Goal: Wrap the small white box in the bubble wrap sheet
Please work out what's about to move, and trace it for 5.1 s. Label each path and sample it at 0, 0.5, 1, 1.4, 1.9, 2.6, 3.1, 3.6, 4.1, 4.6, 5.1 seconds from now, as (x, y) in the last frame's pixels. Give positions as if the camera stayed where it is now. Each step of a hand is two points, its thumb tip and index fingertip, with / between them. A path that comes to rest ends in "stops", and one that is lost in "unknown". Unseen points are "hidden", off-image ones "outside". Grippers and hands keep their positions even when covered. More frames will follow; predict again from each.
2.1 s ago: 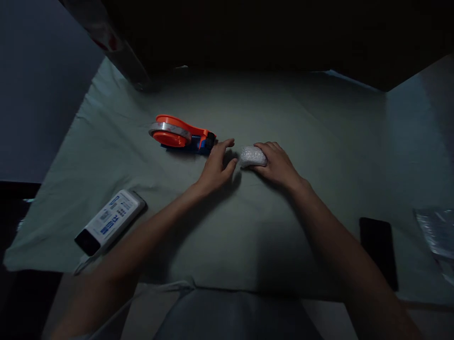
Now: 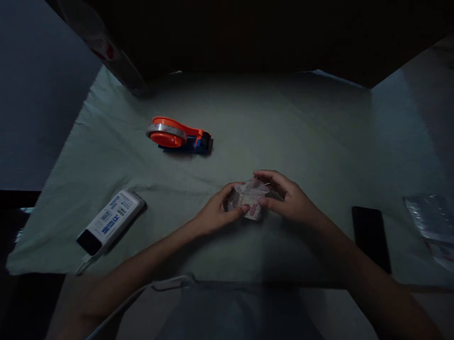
small white box with red logo: (252, 208) (247, 218) (252, 218) (254, 199) (245, 204) (245, 199) (245, 199) (253, 194) (296, 173) (249, 197) (246, 197)
clear bubble wrap sheet: (250, 198) (245, 214) (252, 215) (252, 193) (247, 187) (252, 184) (240, 193) (235, 191) (242, 193) (239, 191) (241, 194)
left hand: (249, 207)/(247, 187) (247, 215)/(254, 198) (247, 232)/(251, 191) (245, 212)/(241, 177) (243, 219)/(248, 195) (215, 198)/(226, 189) (227, 224)/(231, 231) (246, 234)/(259, 223) (248, 240)/(265, 223) (251, 238)/(264, 221) (248, 245)/(255, 230)
right hand: (258, 195)/(254, 176) (255, 206)/(242, 199) (260, 187)/(258, 187) (257, 177)/(257, 182) (255, 154)/(257, 158) (278, 190)/(280, 178) (263, 217)/(259, 198) (254, 201)/(254, 185) (285, 182)/(306, 164) (253, 206)/(249, 186) (249, 206)/(243, 188)

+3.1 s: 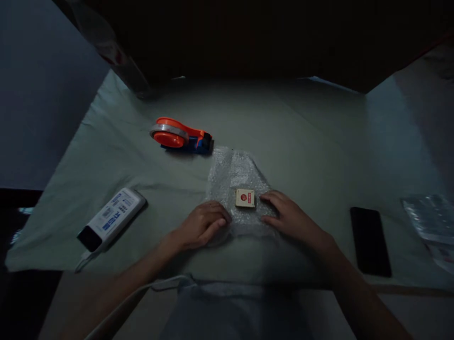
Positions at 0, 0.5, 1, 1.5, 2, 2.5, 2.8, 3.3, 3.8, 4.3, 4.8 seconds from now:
small white box with red logo: (245, 198) (253, 193) (295, 173) (249, 195) (246, 196) (247, 197) (247, 197) (247, 197) (247, 197) (246, 199) (248, 201)
clear bubble wrap sheet: (240, 192) (235, 190) (243, 192) (239, 190) (241, 193) (243, 191) (244, 184) (245, 175) (243, 173) (241, 177) (243, 179)
left hand: (227, 221)/(231, 228) (245, 233)/(259, 222) (248, 239)/(265, 222) (251, 237)/(264, 220) (247, 244)/(254, 229) (239, 234)/(247, 227) (236, 219)/(240, 218) (237, 194)/(239, 199) (237, 192)/(237, 196) (220, 200)/(215, 202) (222, 201)/(219, 196)
right hand: (263, 215)/(259, 197) (254, 200)/(255, 184) (285, 182)/(305, 164) (253, 204)/(249, 184) (249, 204)/(243, 187) (252, 234)/(252, 211) (270, 217)/(263, 219) (272, 197)/(267, 201) (256, 213)/(243, 203) (248, 202)/(242, 201) (252, 203)/(244, 203)

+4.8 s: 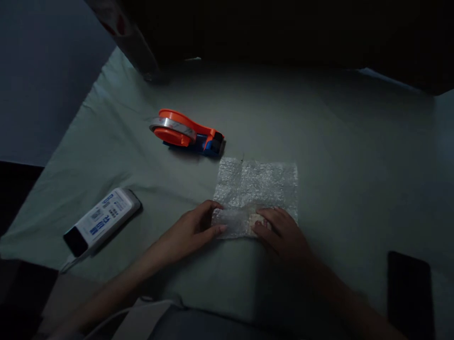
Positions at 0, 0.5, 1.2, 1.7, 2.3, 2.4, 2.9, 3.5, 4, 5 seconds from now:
clear bubble wrap sheet: (256, 197) (259, 196) (258, 196) (259, 194) (254, 194) (262, 193) (268, 201) (265, 198) (273, 199) (261, 194)
left hand: (227, 224)/(224, 213) (228, 215)/(227, 200) (228, 226)/(225, 229) (235, 215)/(224, 187) (241, 217)/(242, 188) (252, 219)/(248, 185) (245, 241)/(263, 240) (254, 246)/(261, 243) (261, 242)/(264, 239) (257, 241)/(271, 232)
right hand: (263, 229)/(253, 226) (261, 233)/(254, 228) (257, 231)/(246, 224) (256, 230)/(245, 223) (260, 235)/(248, 225) (264, 237)/(251, 228) (271, 240)/(257, 226) (272, 237)/(261, 232) (301, 235)/(311, 219) (275, 229)/(264, 220)

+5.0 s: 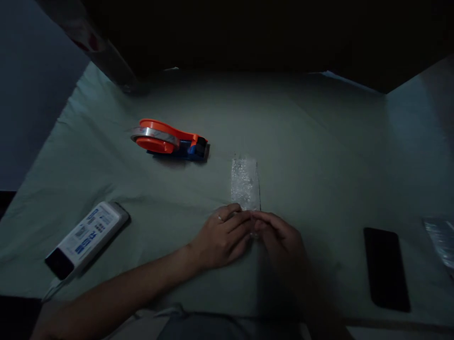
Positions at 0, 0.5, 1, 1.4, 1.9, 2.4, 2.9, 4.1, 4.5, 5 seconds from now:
small white box with red logo: hidden hidden (253, 223) (253, 223) (253, 219) (245, 206) (247, 202) (245, 201) (245, 193) (244, 182)
left hand: (245, 235)/(257, 224) (241, 236)/(254, 227) (245, 234)/(251, 226) (246, 232)/(250, 226) (247, 226)/(249, 220) (248, 205)/(250, 195) (245, 191)/(246, 189) (236, 187)/(238, 185) (242, 209)/(244, 185) (239, 193)/(244, 176)
right hand: (260, 221)/(250, 214) (262, 225)/(246, 216) (253, 234)/(247, 213) (251, 233)/(248, 212) (249, 229)/(246, 205) (252, 206)/(246, 196) (246, 207)/(245, 190) (244, 214)/(239, 197) (247, 193)/(247, 174) (250, 182)/(242, 171)

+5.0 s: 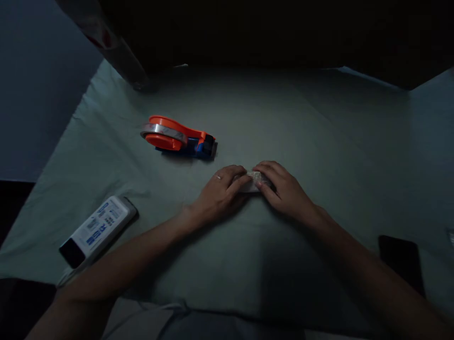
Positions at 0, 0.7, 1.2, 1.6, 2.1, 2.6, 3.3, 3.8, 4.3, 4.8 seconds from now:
small white box with red logo: (253, 182) (252, 161) (258, 192) (257, 203) (257, 215) (257, 212) (245, 213) (249, 230) stops
clear bubble wrap sheet: (253, 182) (252, 160) (256, 189) (253, 201) (251, 212) (257, 208) (255, 197) (247, 199) (246, 209) (244, 210)
left hand: (247, 194)/(253, 176) (250, 172)/(248, 146) (259, 198)/(253, 168) (259, 207)/(253, 183) (263, 214)/(257, 204) (250, 226)/(249, 184) (241, 221)/(248, 207) (235, 237)/(243, 225) (212, 218)/(218, 213) (206, 245)/(209, 251)
right hand: (258, 183)/(250, 171) (253, 166)/(250, 151) (262, 167)/(265, 191) (273, 189)/(267, 181) (266, 209)/(262, 210) (276, 178)/(276, 182) (279, 158)/(278, 150) (258, 226)/(253, 207) (283, 216)/(270, 200) (283, 240)/(272, 244)

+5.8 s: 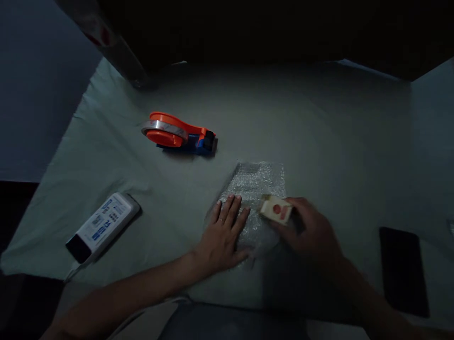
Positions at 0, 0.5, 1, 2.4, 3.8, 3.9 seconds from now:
small white box with red logo: (275, 210) (310, 204) (310, 204) (310, 203) (255, 218) (255, 218)
clear bubble wrap sheet: (249, 208) (250, 210) (244, 214) (238, 203) (251, 203) (251, 203)
left hand: (255, 254)/(249, 207) (255, 254)/(250, 210) (243, 194)/(247, 175) (251, 269)/(266, 255) (251, 264)/(260, 252) (247, 261)/(256, 251)
right hand: (276, 221)/(281, 205) (300, 219)/(312, 197) (266, 239)/(255, 225) (308, 211)/(318, 190) (267, 243)/(264, 219) (270, 259)/(266, 234)

